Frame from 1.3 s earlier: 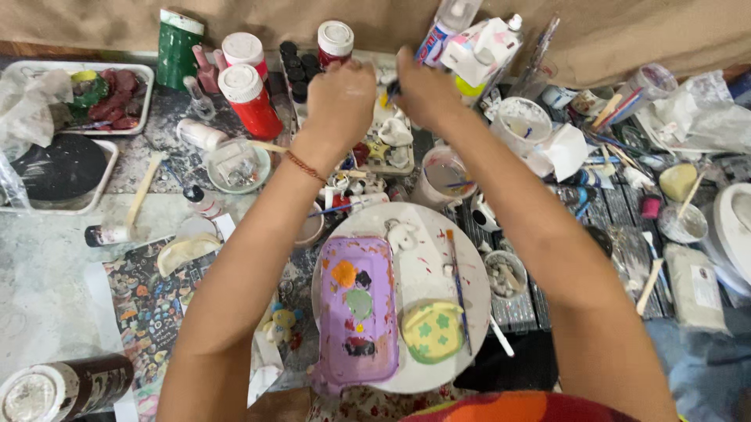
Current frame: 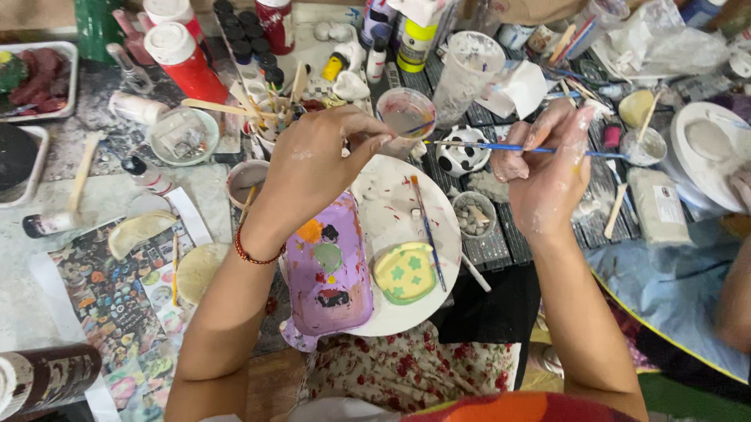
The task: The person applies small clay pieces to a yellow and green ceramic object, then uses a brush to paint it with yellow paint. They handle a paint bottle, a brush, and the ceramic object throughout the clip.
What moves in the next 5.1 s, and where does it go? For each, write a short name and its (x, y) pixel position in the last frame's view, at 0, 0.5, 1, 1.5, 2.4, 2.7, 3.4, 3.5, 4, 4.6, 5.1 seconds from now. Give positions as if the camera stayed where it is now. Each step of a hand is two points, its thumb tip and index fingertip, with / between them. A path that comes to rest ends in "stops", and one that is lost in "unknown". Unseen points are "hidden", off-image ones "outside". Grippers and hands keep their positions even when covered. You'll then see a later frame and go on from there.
thin blue paintbrush: (528, 149) (434, 104) (474, 100) (410, 281) (395, 299) stops
left hand: (380, 140)/(382, 133) (375, 133)/(383, 123) (378, 151)/(371, 147) (342, 191)/(342, 190) (354, 202)/(355, 199) (353, 201)/(355, 199) (353, 202)/(355, 198) (354, 203)/(354, 197) (353, 206)/(354, 197) (350, 194)/(352, 191) (348, 189)/(348, 189)
right hand: (593, 116)/(536, 146) (433, 82)/(435, 104) (455, 94)/(457, 110) (408, 275)/(412, 280) (387, 293)/(392, 299) (383, 297)/(389, 302) (383, 299)/(388, 304) (382, 300)/(387, 305) (384, 299)/(387, 304) stops

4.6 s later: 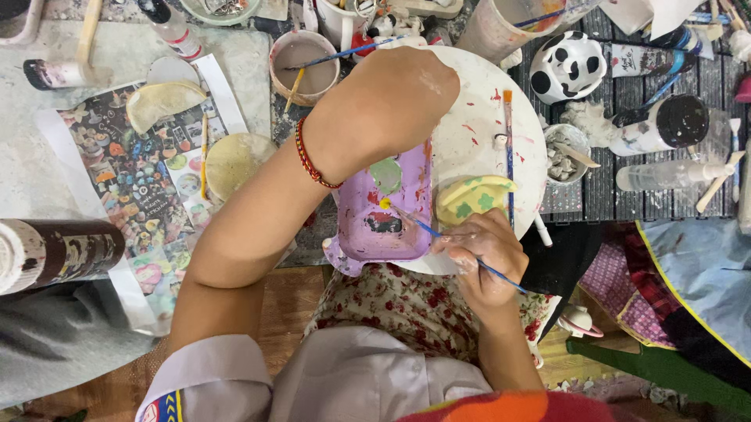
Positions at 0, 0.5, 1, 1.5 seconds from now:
left hand: (427, 100)/(429, 97) (425, 93)/(424, 93) (422, 92)/(421, 92) (421, 86)/(416, 86)

